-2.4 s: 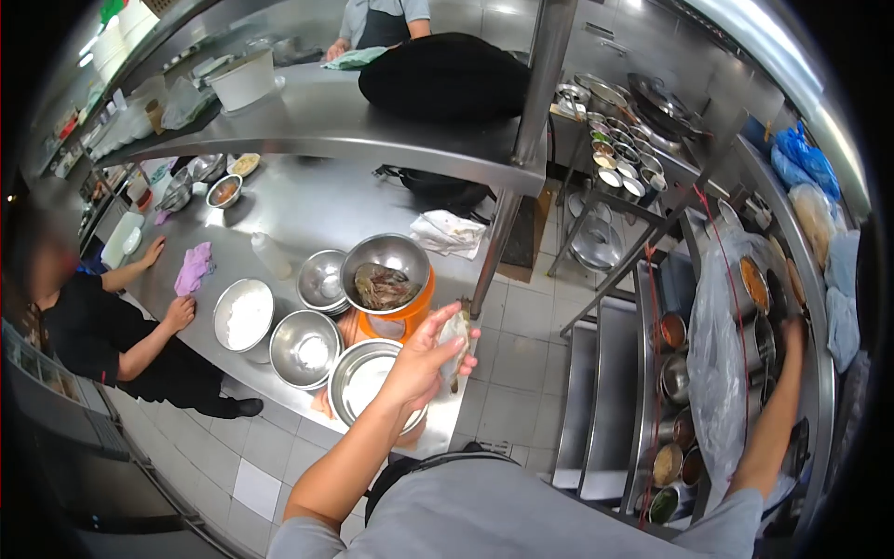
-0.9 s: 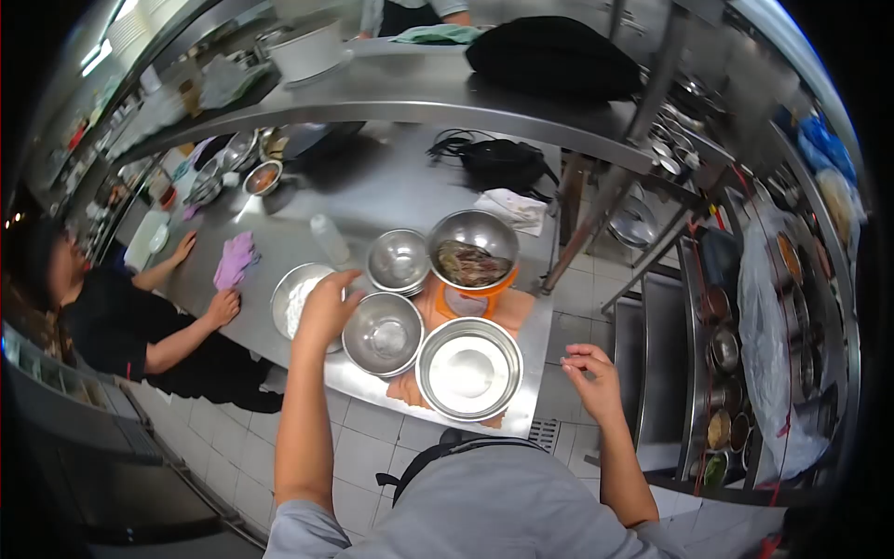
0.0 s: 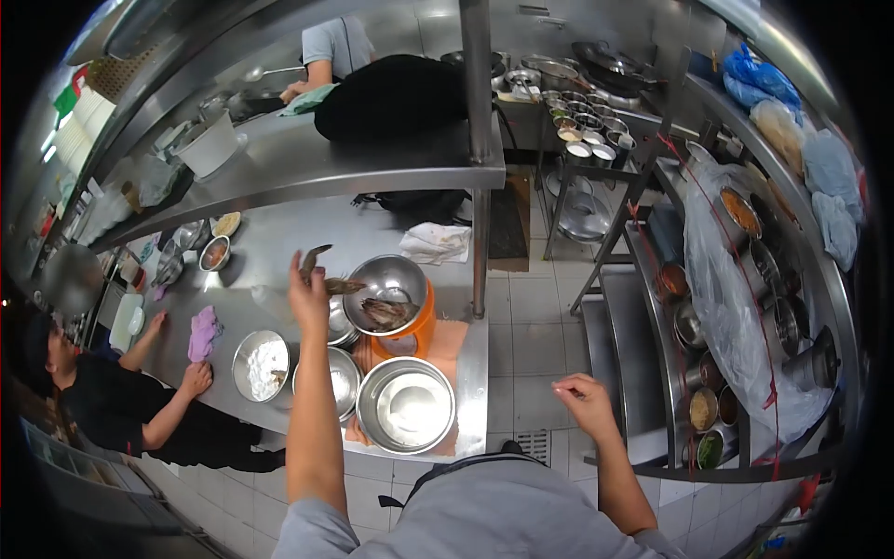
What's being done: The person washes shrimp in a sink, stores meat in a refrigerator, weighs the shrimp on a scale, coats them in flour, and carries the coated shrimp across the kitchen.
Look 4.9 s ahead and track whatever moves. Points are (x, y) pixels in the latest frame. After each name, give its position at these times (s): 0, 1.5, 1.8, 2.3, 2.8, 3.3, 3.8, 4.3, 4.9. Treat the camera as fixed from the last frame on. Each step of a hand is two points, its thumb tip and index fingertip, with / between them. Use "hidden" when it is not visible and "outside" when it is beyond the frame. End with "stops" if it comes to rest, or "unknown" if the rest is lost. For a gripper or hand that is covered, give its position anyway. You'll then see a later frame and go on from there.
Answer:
raw shrimp: hidden hidden hidden hidden hidden hidden (375, 289) (317, 274) (417, 339)
left hand: (316, 269)/(301, 251) (484, 388)/(474, 349) (347, 392)/(352, 359) (323, 310)/(324, 292) (408, 301)/(423, 250) (388, 275)/(376, 248) (374, 273)/(362, 253) (331, 264)/(324, 251) (440, 296)/(450, 286)
right hand: (560, 387)/(558, 381) (479, 393)/(492, 378) (474, 373)/(483, 363) (553, 384)/(557, 382) (630, 378)/(634, 374) (764, 228)/(765, 223) (779, 249)/(780, 246) (774, 251)/(772, 244) (777, 252)/(778, 250)

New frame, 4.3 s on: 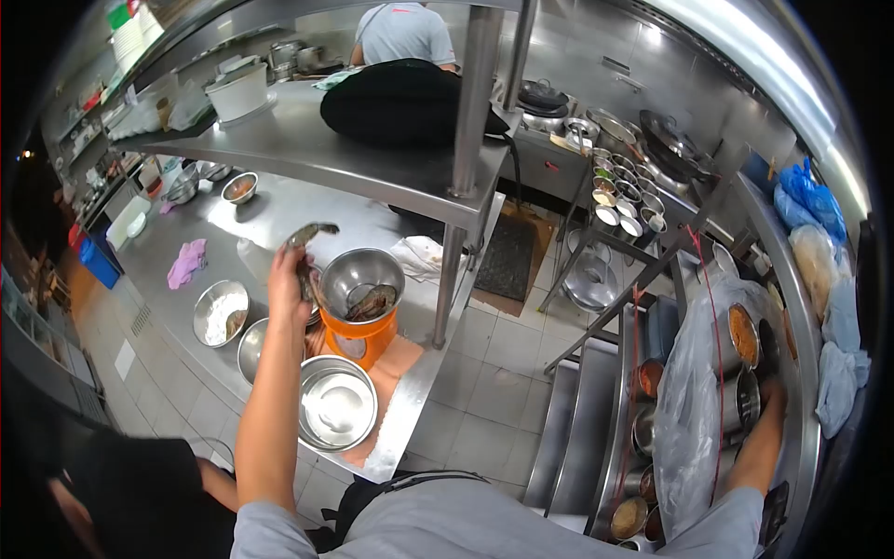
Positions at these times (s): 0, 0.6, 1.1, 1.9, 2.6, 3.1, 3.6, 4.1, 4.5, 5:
raw shrimp: (303, 249) (369, 346) (390, 372) (227, 321) (227, 321) hidden hidden hidden hidden hidden
raw shrimp: (372, 302) (372, 302) (372, 302) (372, 302) (372, 302) (372, 302) (346, 267) (323, 233) (297, 337) (306, 383)
left hand: (298, 247)/(298, 233) (377, 318)/(397, 311) (353, 344)/(387, 342) (288, 374)/(309, 354) (220, 362)/(231, 344) (260, 289)/(260, 264) (369, 280)/(382, 247) (326, 224)/(323, 202) (289, 300)/(309, 293) (306, 350)/(317, 332)
right hand: (763, 385)/(764, 378) (766, 386)/(769, 384) (776, 376)/(778, 379) (276, 383)/(284, 381) (278, 365)/(286, 362) (417, 428)/(423, 425) (562, 456)/(567, 451) (773, 368)/(773, 374) (765, 397)/(767, 396) (763, 383)/(764, 383)

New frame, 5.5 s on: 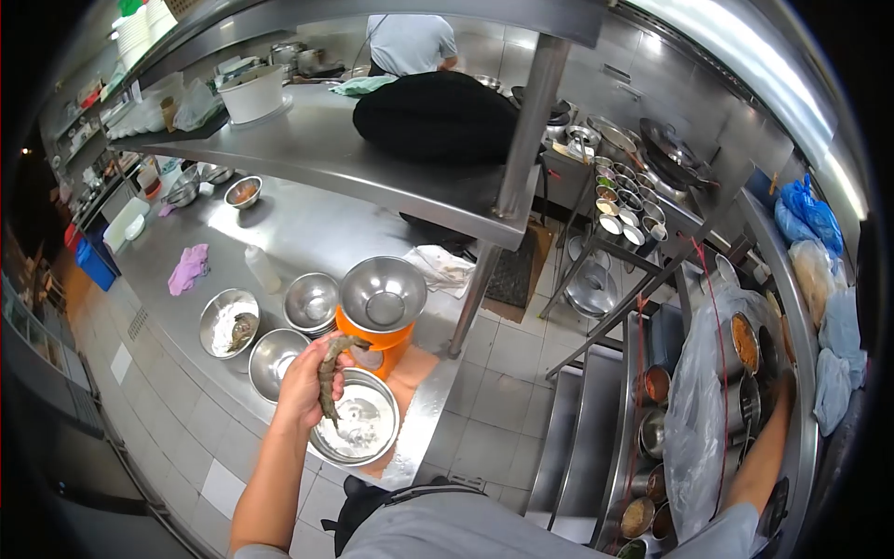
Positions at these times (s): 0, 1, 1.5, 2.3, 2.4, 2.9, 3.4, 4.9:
small steel bowl: (383, 293) (383, 293) (383, 293) (383, 300) (386, 304) (485, 449) (516, 472) (158, 390)
raw shrimp: (330, 373) (236, 331) (236, 331) (236, 331) (236, 331) (236, 331) (236, 331) (230, 321)
left hand: (326, 342)/(340, 332) (210, 391)/(221, 374) (214, 310)/(218, 295) (344, 298)/(341, 288) (345, 304)/(342, 295) (442, 437)/(444, 433) (462, 465)/(456, 461) (141, 402)/(139, 401)
right hand: (773, 377)/(776, 377) (220, 390)/(225, 379) (274, 419)/(281, 416) (459, 448)/(466, 435) (449, 429)/(454, 414) (475, 470)/(474, 463) (510, 487)/(516, 488) (208, 329)/(213, 327)

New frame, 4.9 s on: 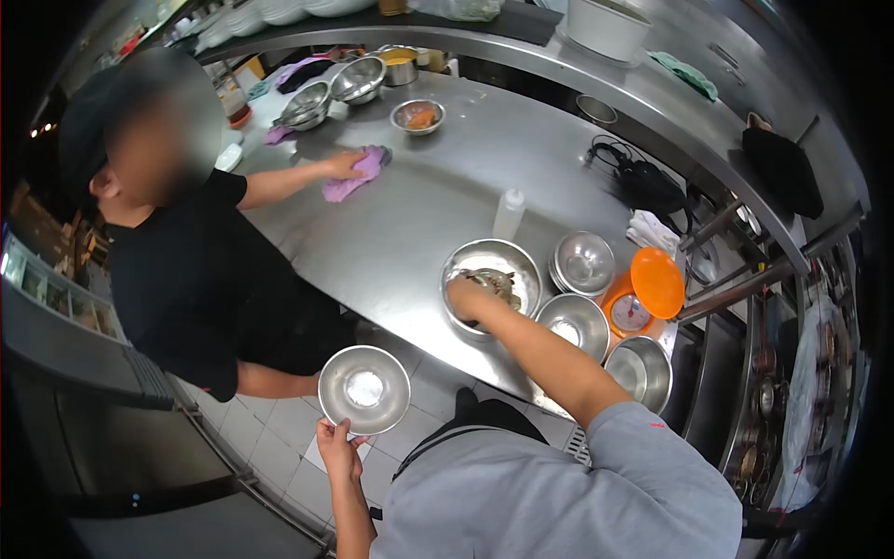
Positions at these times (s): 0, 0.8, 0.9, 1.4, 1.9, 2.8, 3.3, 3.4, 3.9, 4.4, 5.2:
small steel bowl: (365, 390) (381, 290) stops
raw shrimp: (492, 285) (472, 276) (475, 274) hidden hidden (485, 284) (499, 278) (490, 290) (490, 287) (491, 298) (483, 300)
left hand: (344, 417)/(337, 416) (357, 307)/(352, 307) (357, 299)/(353, 300) (355, 297)/(350, 295) stops
right hand: (458, 297)/(457, 293) (489, 269)/(474, 254) (493, 265)/(481, 247) (474, 295)/(468, 274) (496, 286)/(509, 275) (495, 279)/(491, 273) (518, 278)/(523, 253) (508, 293)/(515, 278) (501, 280)/(502, 275) (493, 295)/(497, 290) (493, 295)/(492, 280)

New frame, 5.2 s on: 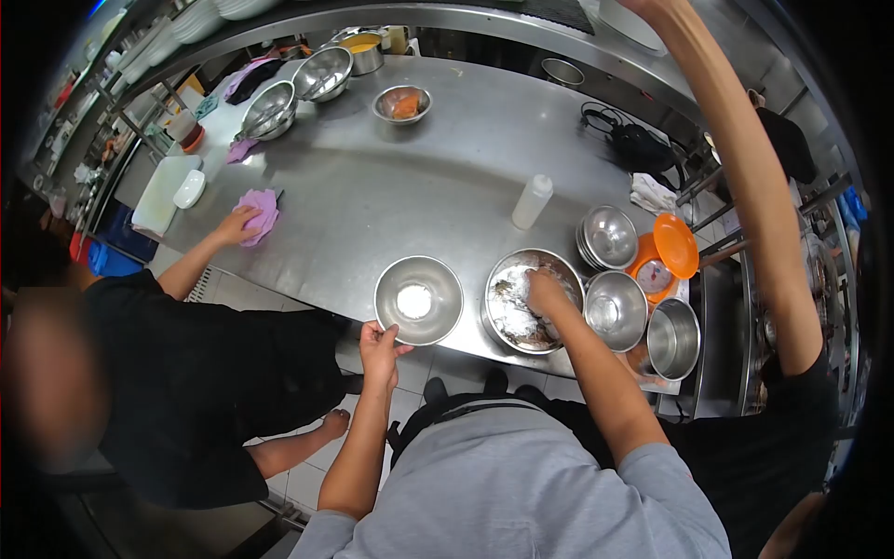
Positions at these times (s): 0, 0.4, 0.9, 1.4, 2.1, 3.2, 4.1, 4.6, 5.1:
small steel bowl: (418, 300) (423, 302) (427, 291) (436, 263) (425, 292) (452, 310) (437, 284) (448, 300) (436, 300)
raw shrimp: (521, 291) (526, 288) (517, 271) (504, 244) (431, 299) stops
left hand: (395, 323)/(386, 322) (397, 323)/(389, 322) (400, 313)/(392, 314) (410, 286)/(399, 288) (403, 312)/(396, 311) (590, 216)/(587, 206) (628, 245)/(625, 240) (471, 274)/(468, 272) (409, 318)/(402, 317)
right hand: (536, 286)/(530, 271) (538, 286)/(536, 264) (533, 282)/(527, 273) (524, 258)/(515, 228) (544, 291)/(539, 280) (567, 297)/(559, 291) (556, 316)/(546, 293) (547, 296)/(543, 285) (543, 307)/(538, 295)

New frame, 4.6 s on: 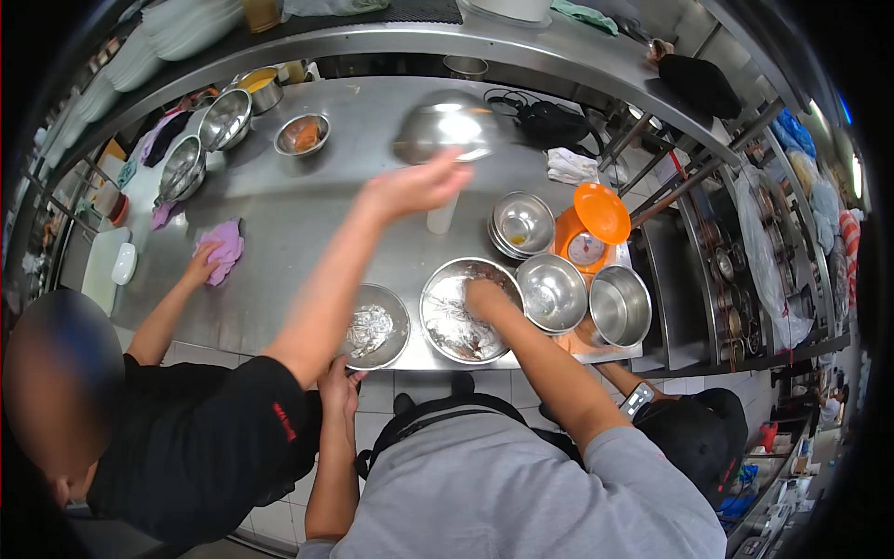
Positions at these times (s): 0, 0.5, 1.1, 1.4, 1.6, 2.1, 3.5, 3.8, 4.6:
small steel bowl: (372, 327) (365, 327) (357, 326) (349, 326) (346, 326) (347, 316) (352, 337) stops
raw shrimp: hidden hidden hidden hidden (456, 292) (453, 294) (349, 337) stops
left hand: (388, 296)/(384, 295) (343, 351)/(337, 351) (337, 351)/(330, 351) (330, 351)/(324, 349) (326, 352)/(321, 350) (328, 343)/(320, 346) (335, 362)/(328, 361) stops
right hand: (475, 296)/(469, 286) (474, 308)/(467, 297) (464, 307)/(456, 285) (460, 308)/(453, 284) (472, 292)/(463, 269) (468, 298)/(460, 268) (455, 312)/(438, 294) (456, 299)/(445, 285) (459, 306)/(446, 301)

